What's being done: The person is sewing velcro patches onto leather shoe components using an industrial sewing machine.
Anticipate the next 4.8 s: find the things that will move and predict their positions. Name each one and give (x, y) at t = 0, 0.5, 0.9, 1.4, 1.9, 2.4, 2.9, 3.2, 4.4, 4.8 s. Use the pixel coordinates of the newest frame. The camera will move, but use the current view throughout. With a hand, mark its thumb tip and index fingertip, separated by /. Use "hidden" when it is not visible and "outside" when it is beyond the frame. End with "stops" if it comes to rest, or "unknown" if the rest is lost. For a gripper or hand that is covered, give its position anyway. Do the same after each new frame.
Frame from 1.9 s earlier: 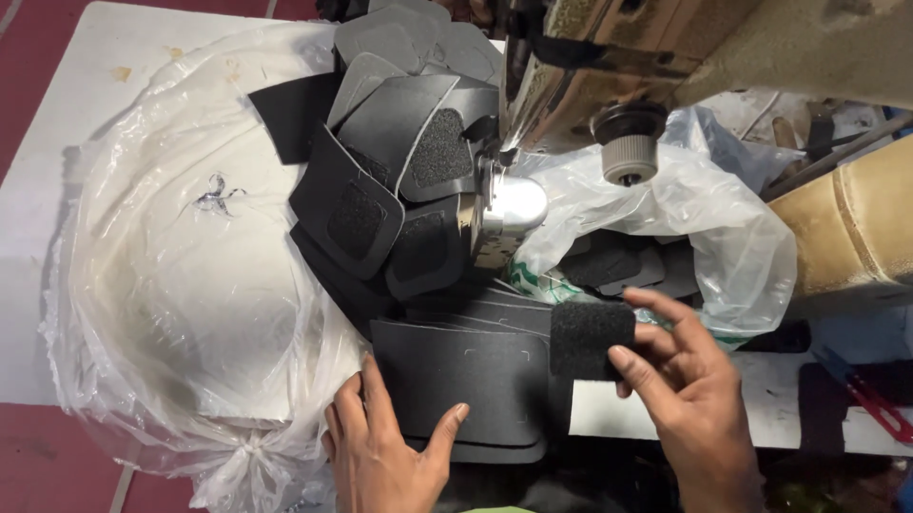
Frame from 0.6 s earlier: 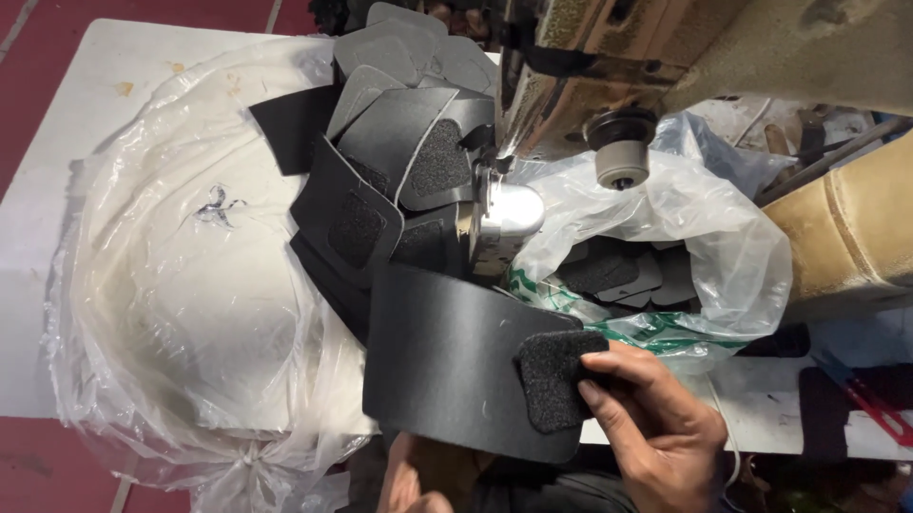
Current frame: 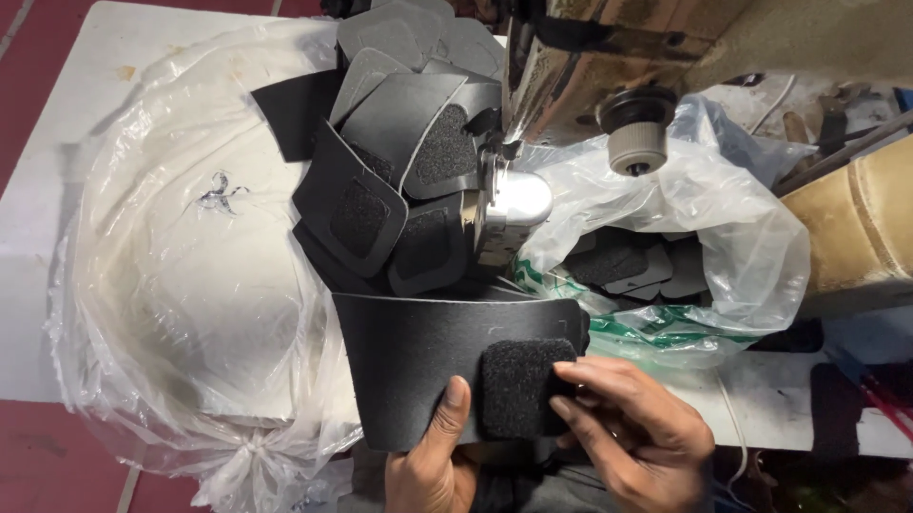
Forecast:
black leather panel: (449, 370) (457, 371) (445, 385) (454, 390) (467, 360) (463, 346) (468, 345) (466, 342) (415, 185) (421, 167)
black velcro patch: (528, 388) (536, 380) (535, 383) (525, 410) (528, 388) (516, 379) (513, 378) (511, 374) (438, 230) (429, 213)
left hand: (459, 392)/(439, 350) (460, 396)/(458, 358) (505, 416)/(468, 341) (485, 422)/(470, 468) (492, 436)/(434, 375) (511, 435)/(479, 363) (490, 404)/(478, 355) (480, 398)/(471, 354) (416, 224)/(431, 186) (407, 209)/(433, 172)
right hand: (559, 414)/(560, 374) (560, 403)/(566, 362) (558, 407)/(563, 366) (567, 394)/(577, 319) (551, 372)/(550, 335) (542, 363)/(543, 326) (537, 367)/(539, 328) (578, 335)/(549, 309) (490, 245)/(493, 223) (477, 243)/(485, 223)

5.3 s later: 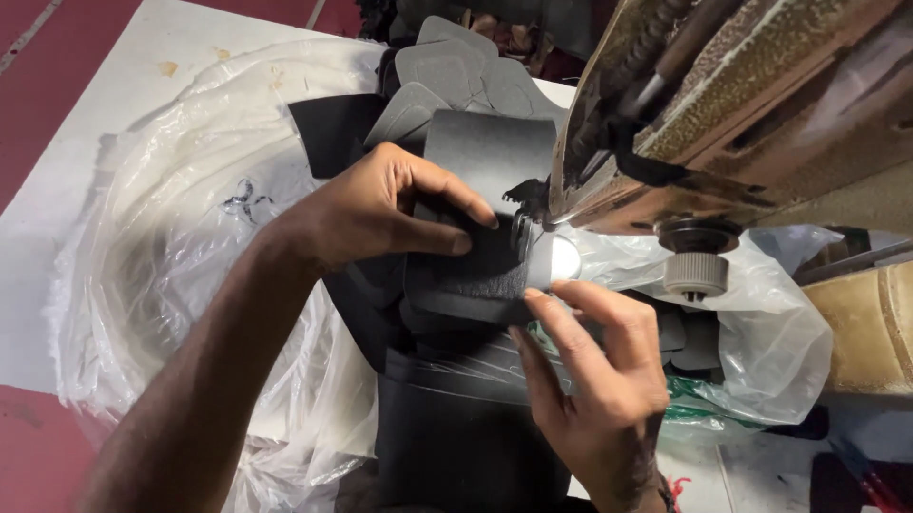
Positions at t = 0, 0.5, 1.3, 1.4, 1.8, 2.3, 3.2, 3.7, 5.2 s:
black leather panel: (481, 221) (482, 195) (444, 255) (443, 255) (444, 243) (446, 243) (504, 312) (478, 306) (551, 266)
black velcro patch: (482, 261) (482, 232) (495, 261) (497, 261) (493, 241) (487, 230) (501, 262) (491, 241) (495, 247)
left hand: (460, 255)/(490, 221) (460, 227)/(487, 199) (478, 289)/(468, 255) (482, 289)/(470, 256) (483, 270)/(471, 237) (470, 270)/(462, 233) (490, 257)/(431, 147) (471, 262)/(500, 217) (494, 295)/(500, 257)
right hand: (521, 329)/(527, 292) (532, 311)/(529, 276) (505, 387)/(532, 329) (508, 400)/(527, 344) (517, 430)/(529, 383) (525, 425)/(531, 382) (534, 366)/(576, 286) (508, 379)/(532, 303) (605, 303)/(611, 254)

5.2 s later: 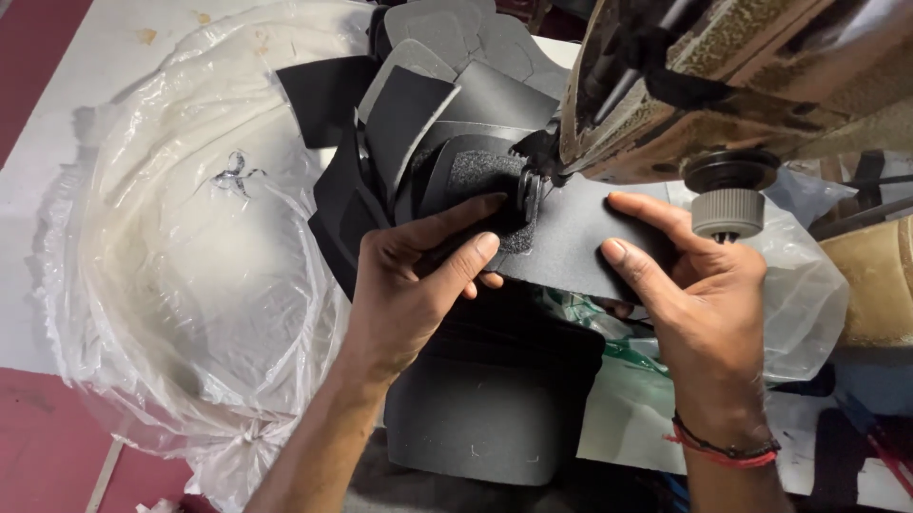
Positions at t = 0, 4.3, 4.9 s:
black leather panel: (549, 218) (487, 126) (487, 126)
black velcro patch: (489, 200) (469, 124) (469, 124)
curved leather panel with sewn velcro: (347, 211) hidden (326, 218)
dark gray leather panel with sewn velcro: hidden (380, 337) (311, 336)
left hand: (489, 250)/(495, 210) (450, 177)/(426, 73) (404, 300)/(397, 237)
right hand: (607, 254)/(612, 203) (885, 400)/outside (605, 282)/(617, 265)

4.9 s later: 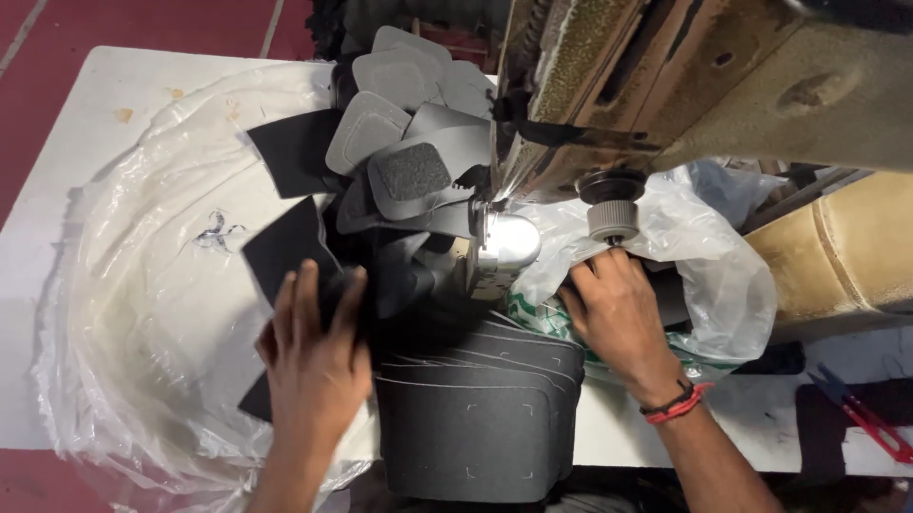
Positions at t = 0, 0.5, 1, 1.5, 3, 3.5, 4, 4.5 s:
black leather panel: (464, 439) (464, 439) (464, 439) (464, 439) (445, 392) (455, 398) (458, 401) (447, 398)
black velcro patch: hidden (627, 279) (594, 362) (603, 388) (557, 395) (521, 414) (525, 414) (508, 408)
curved leather panel with sewn velcro: (297, 264) (297, 264) (306, 284) stops
dark gray leather panel with sewn velcro: (285, 373) (329, 347) (330, 378) stops
left hand: (377, 331)/(362, 274) (372, 322)/(366, 298) (470, 420)/(390, 369) (475, 433)/(378, 395) (445, 414)/(434, 369) (456, 422)/(444, 372) (468, 432)/(463, 389) (481, 428)/(465, 395)
right hand: (563, 292)/(572, 275) (655, 294)/(650, 270) (633, 375)/(645, 312) (636, 411)/(633, 381) (577, 429)/(581, 390) (539, 440)/(543, 396) (537, 438)/(543, 395) (550, 428)/(551, 387)

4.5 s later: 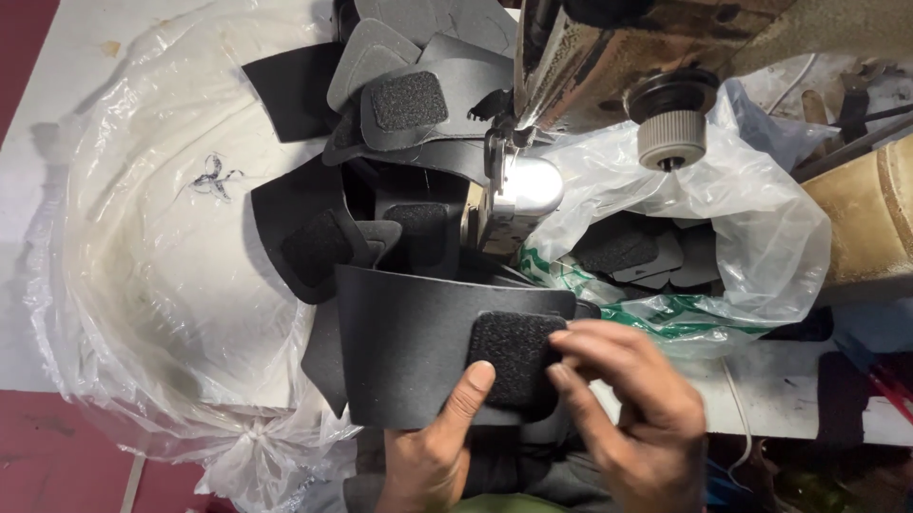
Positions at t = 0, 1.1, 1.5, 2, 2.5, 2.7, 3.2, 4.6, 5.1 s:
black leather panel: (449, 351) (462, 328) (430, 323) (424, 241) (427, 165) (429, 161) (424, 146) (379, 179) (398, 163)
black velcro patch: (515, 361) (513, 360) (485, 362) (449, 276) (435, 209) (432, 205) (429, 190) (436, 173) (439, 150)
left hand: (485, 381)/(468, 347) (481, 422)/(348, 342) (480, 400)/(471, 355) (438, 299)/(451, 255) (418, 207)/(446, 170) (413, 208)/(445, 172) (410, 193)/(443, 149) (429, 213)/(416, 164) (432, 187)/(419, 143)
right hand: (560, 381)/(562, 338) (539, 344)/(538, 302) (506, 352)/(511, 310) (504, 289)/(505, 244) (485, 232)/(491, 205) (479, 232)/(486, 203) (474, 286)/(480, 233) (504, 369)/(502, 333) (506, 385)/(504, 349)

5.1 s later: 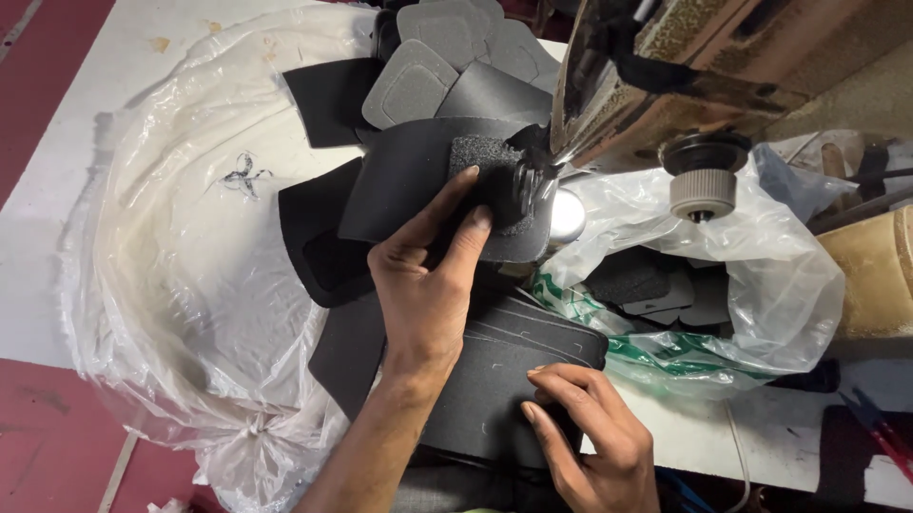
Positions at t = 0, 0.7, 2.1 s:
black leather panel: (449, 192) (471, 266) (471, 251)
black velcro patch: (492, 185) (477, 214) (469, 188)
left hand: (482, 220)/(473, 177) (553, 321)/(488, 247) (466, 210)/(487, 158)
right hand: (529, 416)/(531, 381) (575, 376)/(580, 338) (494, 313)/(518, 244)

